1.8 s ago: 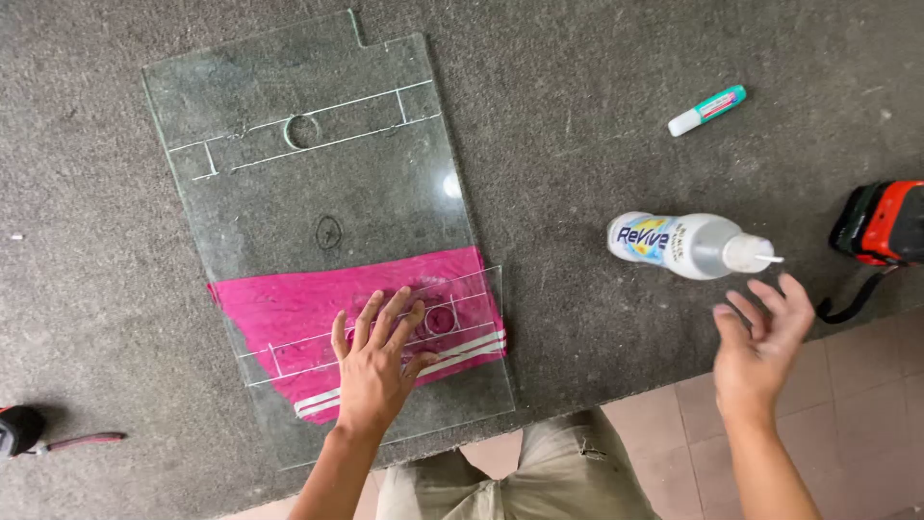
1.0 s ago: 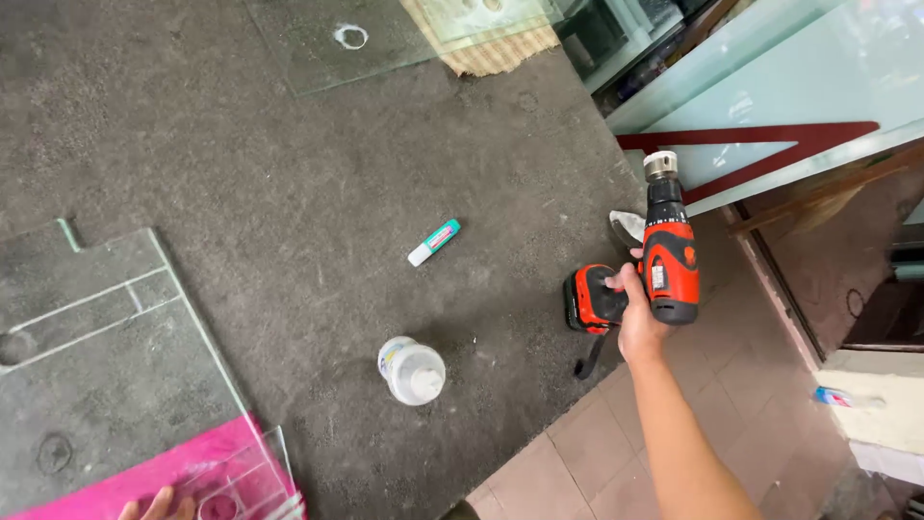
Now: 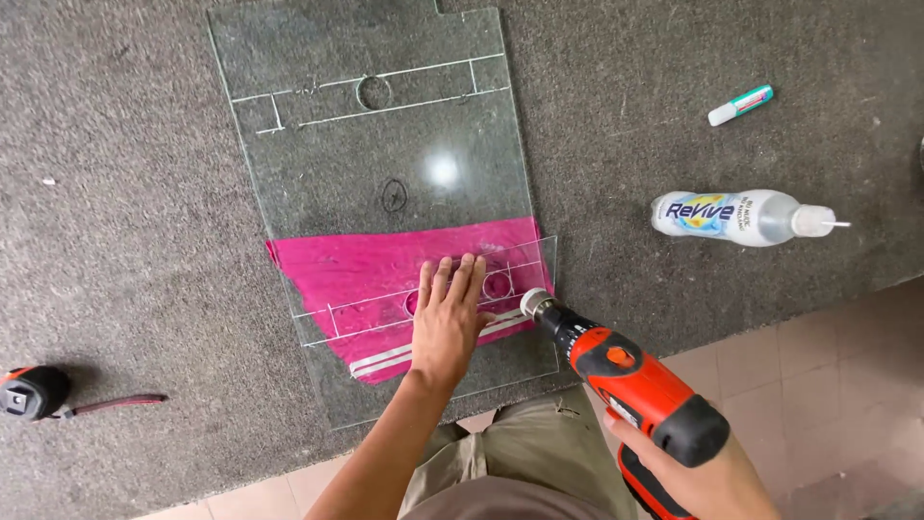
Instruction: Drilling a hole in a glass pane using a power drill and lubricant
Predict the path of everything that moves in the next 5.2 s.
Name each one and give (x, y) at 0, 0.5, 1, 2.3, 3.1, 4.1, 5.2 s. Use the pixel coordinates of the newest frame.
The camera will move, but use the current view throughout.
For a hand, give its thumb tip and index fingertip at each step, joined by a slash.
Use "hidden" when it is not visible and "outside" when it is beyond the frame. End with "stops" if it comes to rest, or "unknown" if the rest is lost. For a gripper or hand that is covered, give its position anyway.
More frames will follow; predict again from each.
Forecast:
red and black cordless drill: (642, 397) (582, 349) (569, 335) (554, 334) (553, 335) (544, 338) (544, 338)
right hand: (613, 425)/(644, 444) (564, 380)/(604, 395) (555, 364)/(583, 380) (542, 363)/(566, 371) (542, 365)/(562, 364) (563, 367)/(557, 367) (565, 370)/(564, 370)

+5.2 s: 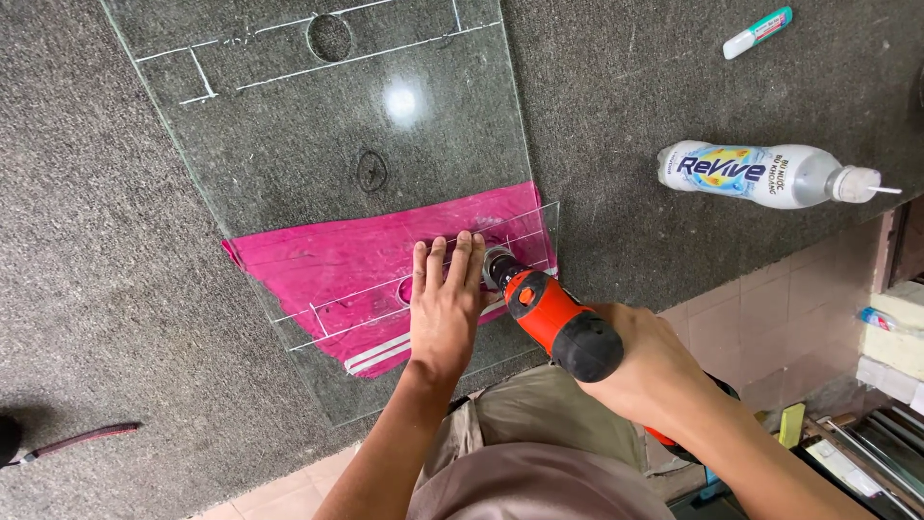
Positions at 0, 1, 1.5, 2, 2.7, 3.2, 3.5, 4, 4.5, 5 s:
right hand: (588, 360)/(585, 358) (588, 359)/(585, 359) (590, 359)/(586, 360) (591, 357)/(586, 359) (591, 358)/(589, 360) (579, 354)/(577, 359) (567, 347)/(568, 351) (572, 345)/(574, 354) stops

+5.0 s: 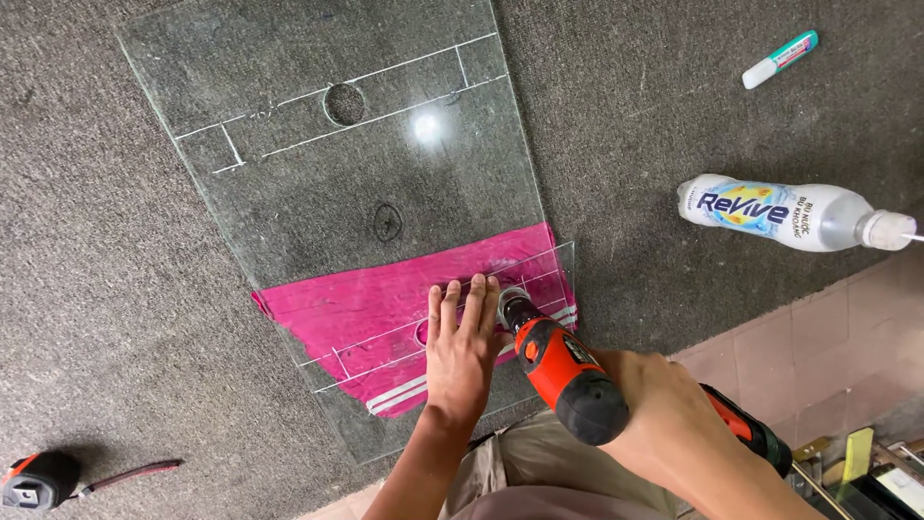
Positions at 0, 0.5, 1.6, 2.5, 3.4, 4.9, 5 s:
red and black cordless drill: (567, 377) (570, 376) (570, 378) (575, 362) stops
right hand: (587, 404)/(592, 407) (587, 404)/(592, 409) (585, 404)/(594, 406) (597, 396)/(605, 394) (587, 397)/(612, 369) (590, 402)/(612, 380) (593, 403)/(613, 382)

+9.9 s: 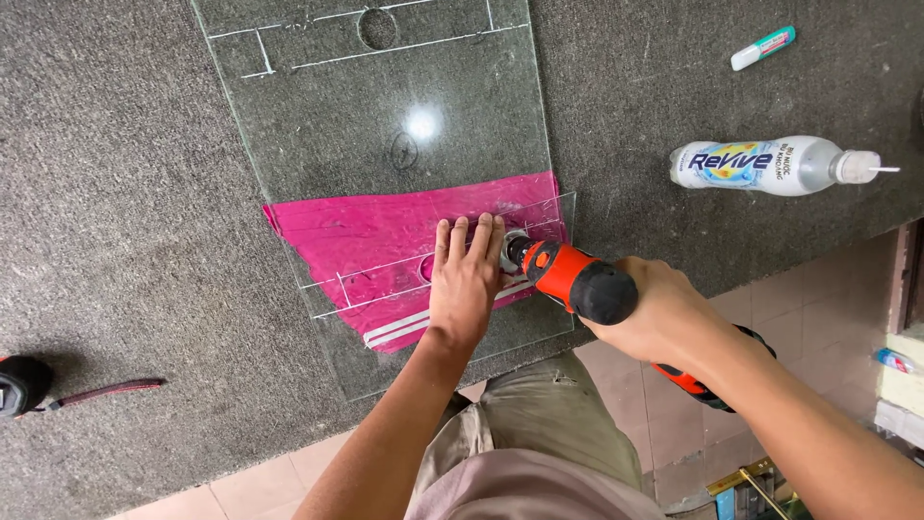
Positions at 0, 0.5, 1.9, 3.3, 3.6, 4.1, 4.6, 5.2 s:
red and black cordless drill: (580, 280) (579, 281) (576, 283) outside outside (838, 173) (842, 167) (844, 192)
small glass template with a hole: (530, 233) (529, 233) (528, 234) (501, 242) (510, 249) stops
left hand: (500, 280)/(498, 223) (499, 279)/(498, 223) (491, 276)/(498, 224) (472, 233)/(470, 196) (496, 285)/(486, 227) stops
right hand: (605, 310)/(611, 314) (605, 310)/(611, 312) (607, 310)/(610, 317) outside outside (860, 155)/(887, 146) (845, 157)/(869, 154) (859, 175)/(889, 171)

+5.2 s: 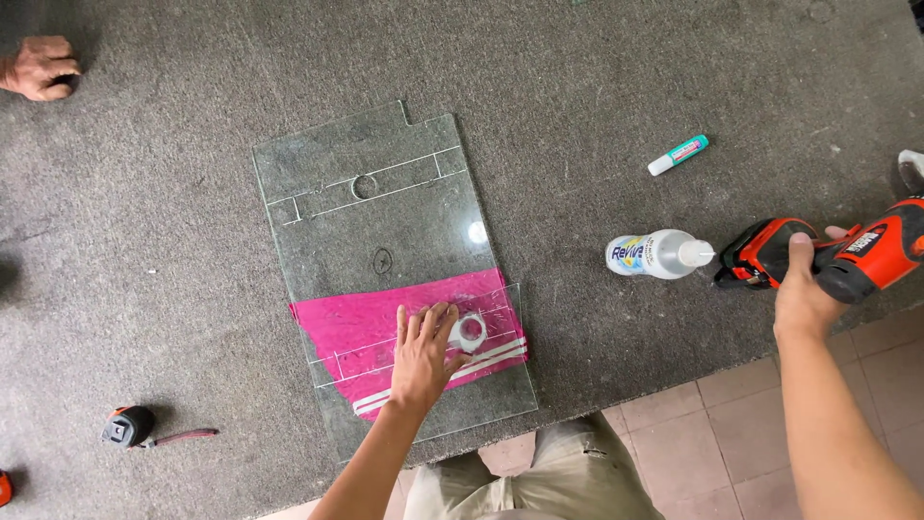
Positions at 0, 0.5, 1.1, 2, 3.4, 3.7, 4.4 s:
red and black cordless drill: (845, 257) (814, 259) (814, 259) (814, 259) hidden hidden hidden
small glass template with a hole: (481, 325) (480, 325) (481, 322) (303, 430) (350, 356) stops
left hand: (466, 358)/(454, 309) (464, 368)/(453, 313) (462, 362)/(454, 303) (327, 453)/(262, 420) (340, 405)/(323, 330) (326, 395)/(293, 342) (325, 394)/(299, 345)
right hand: (806, 239)/(835, 233) (659, 329)/(685, 309) (518, 324)/(525, 307) (474, 358)/(470, 318) (386, 357)/(387, 350) (381, 387)/(392, 342) (388, 393)/(361, 319)

